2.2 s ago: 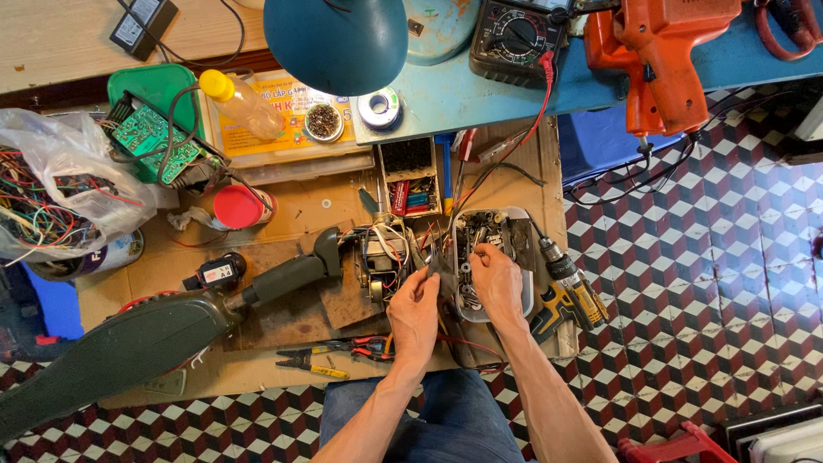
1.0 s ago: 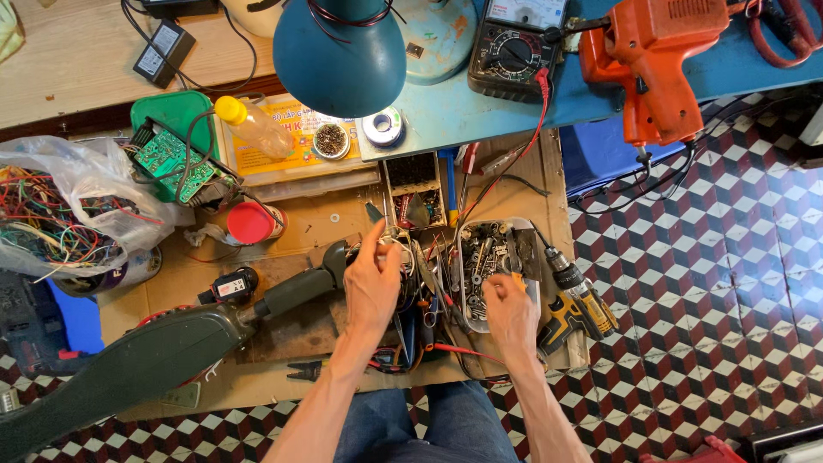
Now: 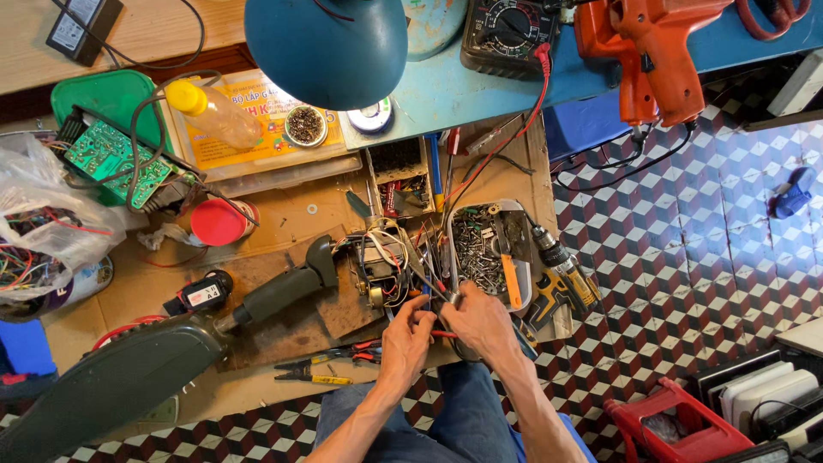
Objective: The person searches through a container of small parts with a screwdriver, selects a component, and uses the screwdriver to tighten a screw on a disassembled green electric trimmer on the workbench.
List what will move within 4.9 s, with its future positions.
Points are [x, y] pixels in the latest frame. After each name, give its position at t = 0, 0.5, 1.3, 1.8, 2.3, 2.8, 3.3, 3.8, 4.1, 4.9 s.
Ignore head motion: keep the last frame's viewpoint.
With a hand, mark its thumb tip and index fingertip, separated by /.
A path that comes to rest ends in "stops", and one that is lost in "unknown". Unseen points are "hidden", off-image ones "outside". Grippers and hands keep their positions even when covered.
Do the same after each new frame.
orange-handled knife: [508, 264] [508, 264] [500, 282] [571, 271] [580, 266] [574, 275] [570, 263] [516, 227] [529, 228] [579, 166]
round metal cylinder part: hidden hidden [507, 244] [487, 237] [488, 253] [494, 268] [444, 125] [414, 96] stops
dark square sheet with metal bits: [516, 233] [516, 233] [516, 233] [516, 233] [516, 233] [516, 233] [516, 233] [516, 233] [498, 226] [522, 162]
left hand: [430, 314]/[424, 296] [471, 314]/[462, 301] [506, 299]/[492, 298] [499, 268]/[498, 249] [501, 266]/[486, 244] [516, 296]/[485, 268] [469, 122]/[447, 95] [435, 175]/[416, 137] [437, 296]/[415, 272] [449, 286]/[437, 282]
right hand: [448, 301]/[459, 297] [522, 289]/[522, 283] [536, 287]/[531, 290] [573, 288]/[564, 281] [568, 281]/[569, 289] [570, 294]/[565, 299] [561, 282]/[559, 287] [509, 242]/[522, 238] [523, 244]/[528, 252] [547, 176]/[546, 180]

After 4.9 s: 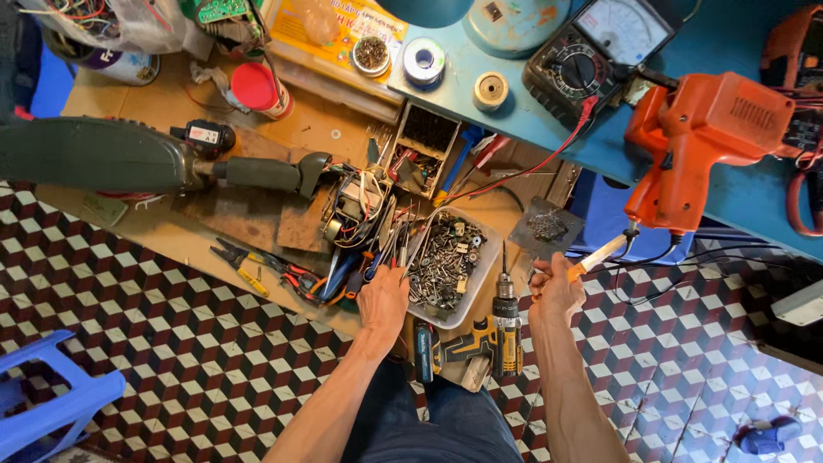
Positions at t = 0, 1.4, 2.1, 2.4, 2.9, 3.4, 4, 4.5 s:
orange-handled knife: [589, 262] [498, 298] [518, 296] [524, 296] stops
dark square sheet with metal bits: [545, 229] [506, 224] stops
left hand: [408, 280]/[402, 270] [438, 294]/[435, 285] [437, 279]/[442, 272] [444, 260]/[448, 254] [454, 262]/[456, 257] [455, 271]/[451, 273] [461, 264]/[460, 254] [454, 267]/[461, 247]
right hand: [557, 254]/[555, 258] [506, 324]/[511, 307] [526, 314]/[528, 307] [531, 315]/[534, 306] stops

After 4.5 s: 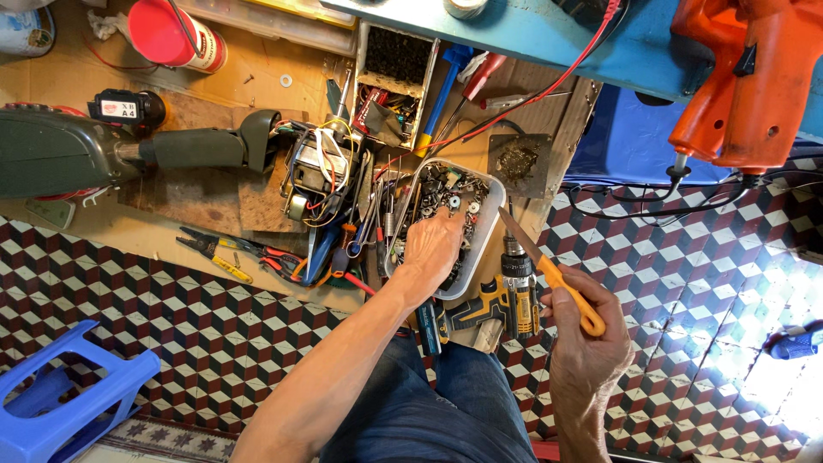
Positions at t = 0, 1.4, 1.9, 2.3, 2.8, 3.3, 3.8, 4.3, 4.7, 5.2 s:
orange-handled knife: [550, 271] [520, 262] [518, 263] [506, 259] [467, 230] [500, 243] [500, 242] [498, 214] [504, 222] [507, 231]
left hand: [455, 232]/[462, 205] [448, 274]/[437, 275] [440, 283]/[439, 278] [434, 253]/[429, 228] [437, 246]/[429, 223] [440, 244]/[426, 212] [444, 235]/[435, 208] [449, 232]/[438, 215] [452, 221]/[449, 203] [454, 216]/[452, 200]
right hand: [562, 294]/[565, 279] [531, 280]/[537, 267] [528, 278]/[533, 265] [515, 271]/[519, 259] [473, 235]/[474, 224] [507, 253]/[510, 240] [507, 252]/[508, 240] [502, 222]/[505, 212] [510, 235]/[513, 221] [511, 243]/[516, 228]

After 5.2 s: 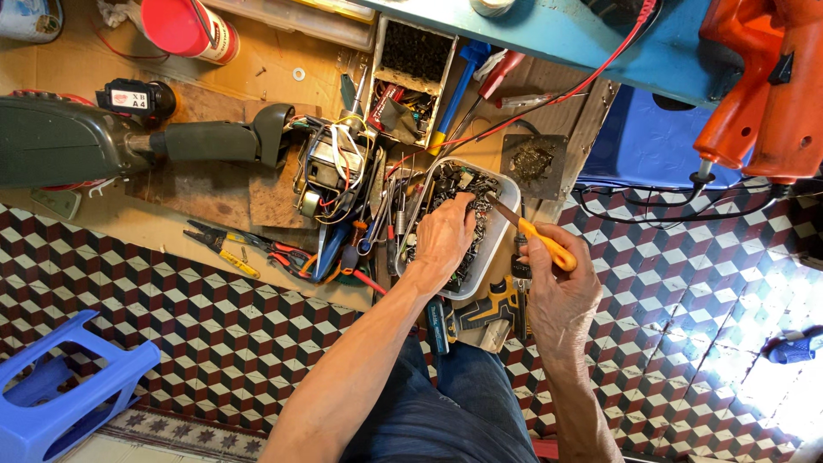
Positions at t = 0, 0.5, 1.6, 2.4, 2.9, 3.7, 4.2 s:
orange-handled knife: [530, 230] [534, 233] [530, 237] [526, 228] [504, 208] [518, 218] [512, 219]
left hand: [471, 213]/[469, 196] [477, 212]/[469, 201] [460, 244]/[458, 228] [462, 227]/[447, 179] [454, 235]/[435, 195] [470, 251]/[459, 225] [449, 242]/[441, 223]
right hand: [534, 242]/[539, 228] [539, 247]/[542, 233] [535, 248]/[538, 235] [533, 243]/[537, 227] [509, 216]/[511, 205] [525, 227]/[529, 216] [522, 221]/[523, 214]

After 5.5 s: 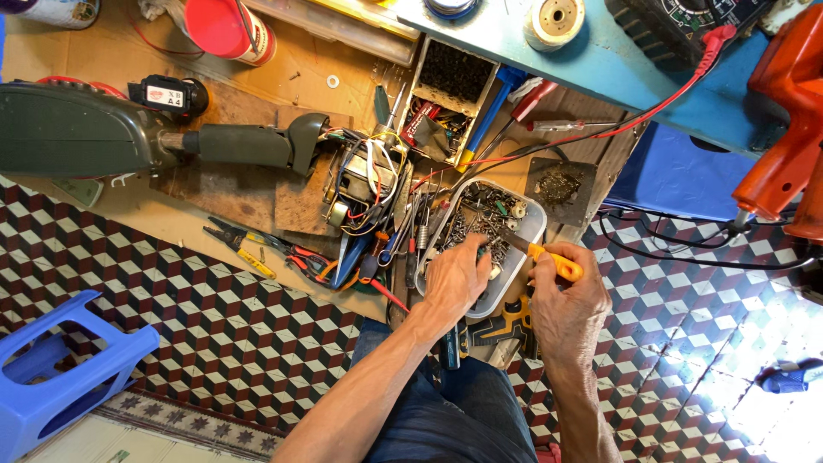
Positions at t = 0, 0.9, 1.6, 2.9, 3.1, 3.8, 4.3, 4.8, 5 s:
orange-handled knife: [538, 252] [550, 263] [553, 273] [526, 227] [539, 234] [532, 242] [532, 241] [520, 231] [530, 234]
left hand: [489, 257]/[482, 236] [480, 265]/[470, 232] [484, 262]/[459, 227] [465, 256]/[434, 218] [466, 257]/[436, 221] [479, 265]/[464, 229] [497, 277]/[491, 243] [493, 275]/[480, 236] [482, 266]/[452, 232]
right hand: [549, 255]/[551, 248] [561, 270]/[567, 262] [565, 280]/[568, 269] [531, 232]/[536, 221] [548, 238]/[551, 229] [543, 246]/[546, 237] [544, 245]/[545, 234] [528, 237]/[531, 229] [538, 239]/[540, 231]

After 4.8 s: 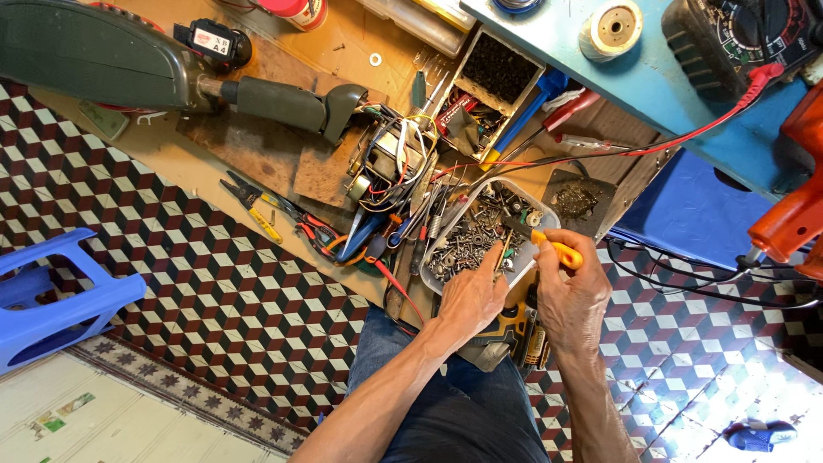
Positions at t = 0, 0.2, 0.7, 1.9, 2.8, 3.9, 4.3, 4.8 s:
orange-handled knife: [539, 238] [548, 242] [549, 247] [561, 273] [573, 282] [533, 271] [537, 262] [537, 282]
small screw: hidden hidden hidden hidden [480, 231] [501, 243] [498, 241] hidden
left hand: [499, 280]/[491, 240] [489, 270]/[465, 232] [507, 279]/[497, 238] [485, 237]/[482, 212] [491, 232]/[485, 231] [485, 236]/[493, 243] [477, 232]/[500, 240] [489, 233]/[501, 189]
right hand: [546, 244]/[549, 238] [555, 248]/[558, 241] [554, 255]/[561, 246] [571, 280]/[576, 272] [585, 291]/[588, 282] [502, 267]/[510, 250] [507, 250]/[512, 244] [521, 277]/[518, 272]

